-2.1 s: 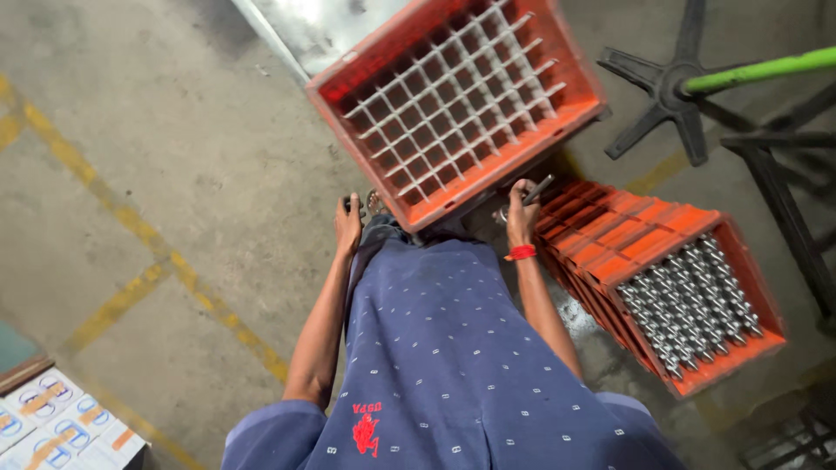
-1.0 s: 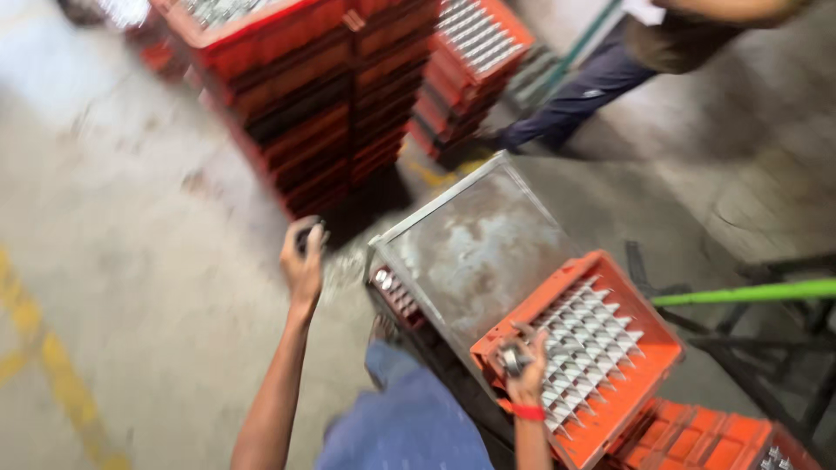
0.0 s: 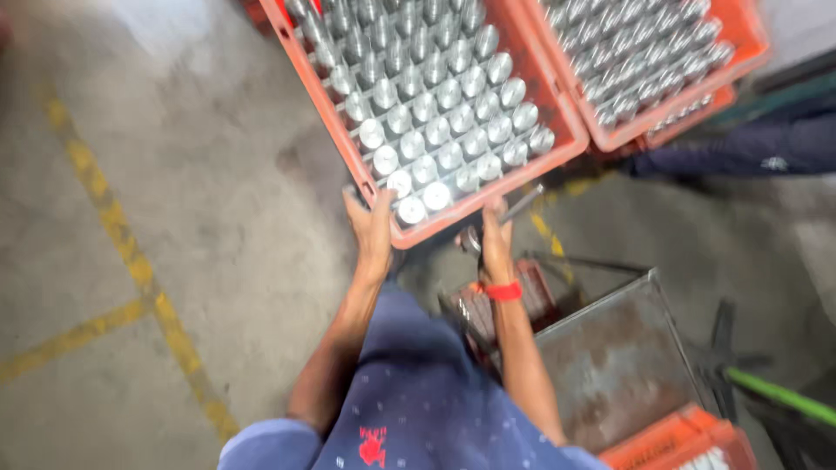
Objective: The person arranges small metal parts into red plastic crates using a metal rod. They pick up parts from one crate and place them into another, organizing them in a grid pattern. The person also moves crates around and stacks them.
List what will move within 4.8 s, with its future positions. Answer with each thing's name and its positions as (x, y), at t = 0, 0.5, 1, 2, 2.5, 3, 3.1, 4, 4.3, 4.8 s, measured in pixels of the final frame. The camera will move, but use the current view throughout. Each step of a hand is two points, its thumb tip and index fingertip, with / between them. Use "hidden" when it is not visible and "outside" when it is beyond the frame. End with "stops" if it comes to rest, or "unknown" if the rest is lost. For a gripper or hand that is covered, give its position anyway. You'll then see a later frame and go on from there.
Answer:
metal gauge with long rod handle: (496, 222) (493, 238) (526, 381) outside (468, 469) (488, 446) (500, 441) (540, 469) outside outside
red crate full of metal parts: (418, 98) (417, 110) (482, 214) (527, 404) (574, 400) (625, 415) (615, 407) (632, 419) stops
left hand: (387, 190)/(346, 184) (384, 210)/(354, 186) (431, 99)/(423, 76) (520, 325)/(500, 299) unknown
right hand: (488, 204)/(483, 195) (472, 221)/(480, 206) (495, 365)/(498, 358) outside (472, 438)/(475, 442) (489, 438)/(484, 437) (512, 427)/(504, 425) (543, 438)/(521, 432) outside outside

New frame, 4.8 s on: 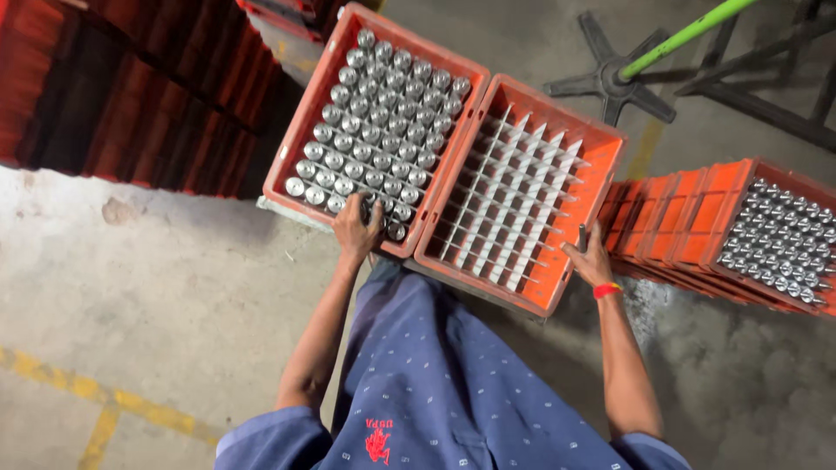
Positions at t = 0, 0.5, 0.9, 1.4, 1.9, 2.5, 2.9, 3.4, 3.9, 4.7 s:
metal gauge with long rod handle: (583, 240) (584, 245) (634, 272) (537, 276) (524, 270) (525, 266) (519, 272) (534, 255) (520, 272) (521, 266)
small cylindrical metal part: (396, 231) (396, 231) (396, 231) (398, 225) (426, 205) (485, 275) (485, 276) (437, 255) stops
small cylindrical metal part: (402, 213) (402, 213) (402, 213) (402, 213) (402, 213) (402, 213) (402, 213) (402, 213) (400, 217) (480, 273)
left hand: (380, 202)/(368, 195) (304, 159)/(277, 143) (382, 231)/(405, 215) (392, 238)/(407, 234) (441, 219)/(423, 218) (485, 292)/(481, 275) (480, 295)/(482, 272) (428, 269)/(439, 256) (387, 232)/(392, 209) (471, 290)/(474, 270)
right hand: (556, 238)/(591, 209) (561, 245)/(602, 211) (667, 259)/(622, 252) (518, 277)/(518, 259) (502, 280)/(508, 252) (506, 283)/(509, 254) (503, 290)/(508, 259) (515, 260)/(518, 247) (503, 278)/(506, 262) (504, 281)/(507, 256)

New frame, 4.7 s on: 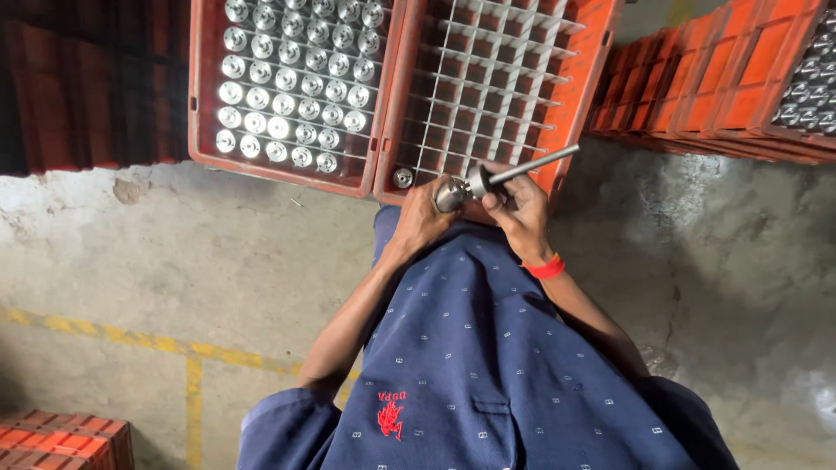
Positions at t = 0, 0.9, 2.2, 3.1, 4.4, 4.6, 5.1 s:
metal gauge with long rod handle: (504, 175) (535, 164) (503, 176) (537, 180) (489, 184) (487, 187) (544, 175)
small cylindrical metal part: (449, 196) (414, 170) (408, 155) stops
small cylindrical metal part: (354, 120) (354, 120) (437, 197) (433, 185) (423, 180) stops
small cylindrical metal part: (359, 95) (359, 95) (359, 95) (359, 95) (451, 202) (449, 208) (434, 161)
left hand: (456, 211)/(457, 188) (420, 193)/(417, 157) (452, 204)/(443, 181) (418, 189)/(434, 175) (461, 213)/(458, 191) (463, 227)/(461, 199) (417, 178)/(432, 158)
right hand: (485, 198)/(488, 166) (513, 175)/(518, 155) (480, 202)/(485, 167) (515, 196)/(521, 175) (472, 208)/(474, 172) (473, 212)/(469, 181) (524, 183)/(527, 167)

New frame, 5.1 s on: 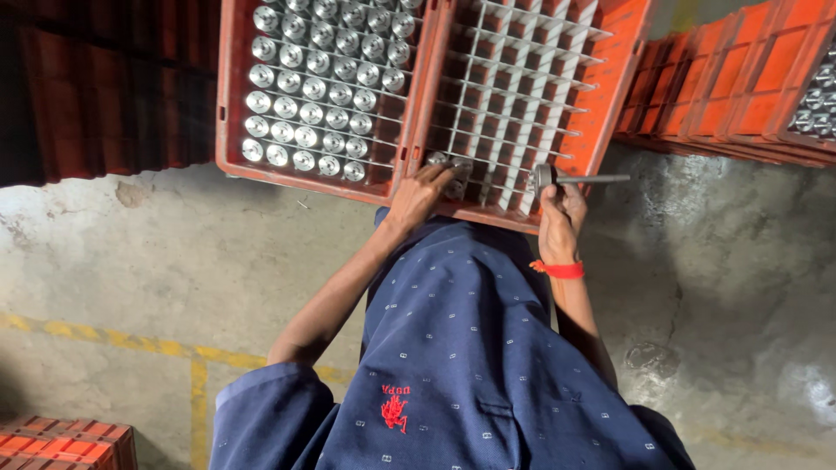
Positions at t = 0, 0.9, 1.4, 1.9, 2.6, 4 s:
metal gauge with long rod handle: (567, 180) (530, 184) (519, 197) (573, 168) (544, 188) (576, 177)
small cylindrical metal part: (393, 80) (403, 114) (482, 213) (473, 190) stops
small cylindrical metal part: (398, 52) (398, 52) (398, 52) (398, 52) (399, 52) (480, 172)
left hand: (439, 184)/(455, 163) (435, 126)/(425, 128) (488, 229)/(491, 207) (456, 209)/(477, 187) (414, 57)/(397, 30) (455, 192)/(475, 172)
right hand: (546, 188)/(549, 173) (512, 197)/(515, 176) (506, 221)/(501, 188) (548, 182)/(555, 159) (524, 201)/(526, 182) (553, 189)/(557, 173)

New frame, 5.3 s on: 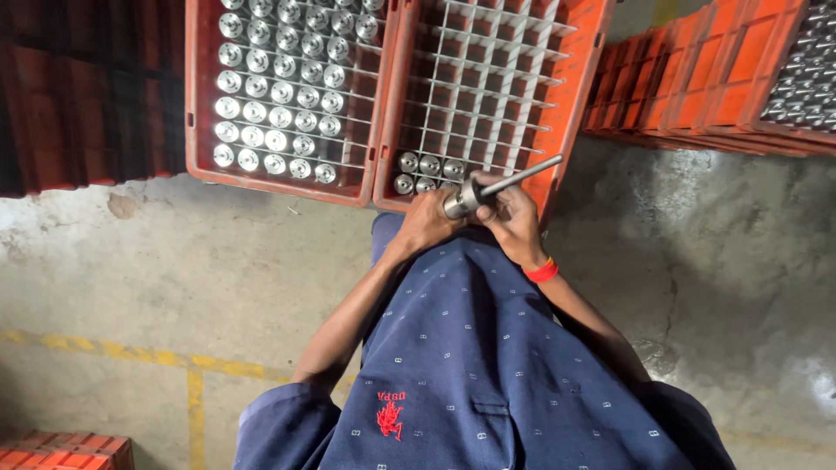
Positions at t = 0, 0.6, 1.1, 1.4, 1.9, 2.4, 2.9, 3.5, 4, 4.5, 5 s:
metal gauge with long rod handle: (494, 188) (565, 168) (532, 183) (523, 189) (501, 175) (510, 188) (571, 188) (587, 99) (598, 103) (519, 161) (488, 160)
small cylindrical metal part: (456, 206) (473, 193) (463, 192) stops
small cylindrical metal part: (325, 172) (325, 172) (328, 170) (285, 175) (442, 189) (478, 209) (466, 170) stops
left hand: (468, 221)/(462, 202) (459, 208)/(481, 187) (332, 167)/(322, 149) (311, 188)/(295, 176) (444, 194)/(433, 178) (482, 227)/(473, 195) (424, 189)/(433, 169) (209, 114)/(195, 121) (220, 126)/(174, 123) (338, 236)/(325, 243) (353, 230)/(338, 229)
right hand: (480, 211)/(481, 177) (539, 184)/(546, 160) (511, 197)/(518, 174) (503, 200)/(505, 181) (480, 193)/(484, 169) (496, 204)/(493, 185) (578, 192)/(559, 181) (560, 105)/(582, 62) (584, 87)/(621, 60) (503, 147)/(502, 146) (474, 150)/(477, 147)

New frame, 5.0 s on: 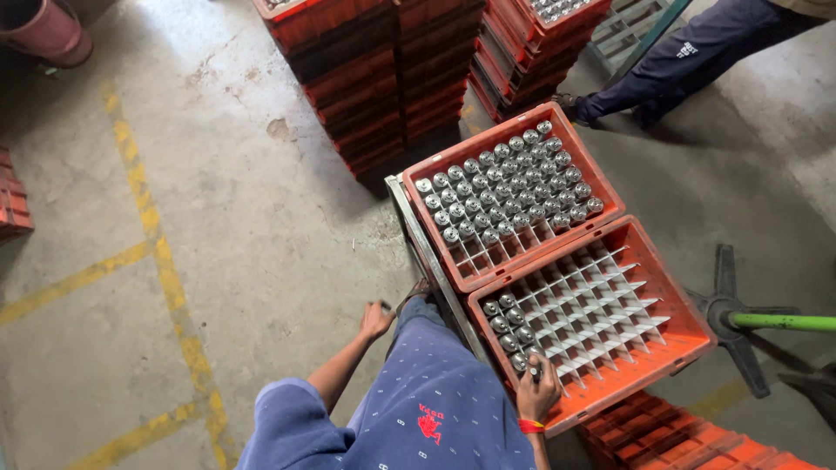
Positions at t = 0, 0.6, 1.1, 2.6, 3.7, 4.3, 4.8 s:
metal gauge with long rod handle: (534, 372) (537, 368) (536, 368) (536, 373) (545, 367) (535, 373) (519, 382)
left hand: (402, 309)/(392, 298) (391, 316)/(381, 306) (399, 321)/(390, 310) (404, 314)/(396, 305) (293, 251)/(381, 251) (423, 274)/(421, 276) (437, 310)/(438, 304)
right hand: (534, 356)/(534, 357) (535, 351)/(534, 353) (535, 351)/(533, 351) (535, 355)/(536, 356) (539, 349)/(541, 352) (535, 359)/(535, 358) (521, 374)/(525, 371)

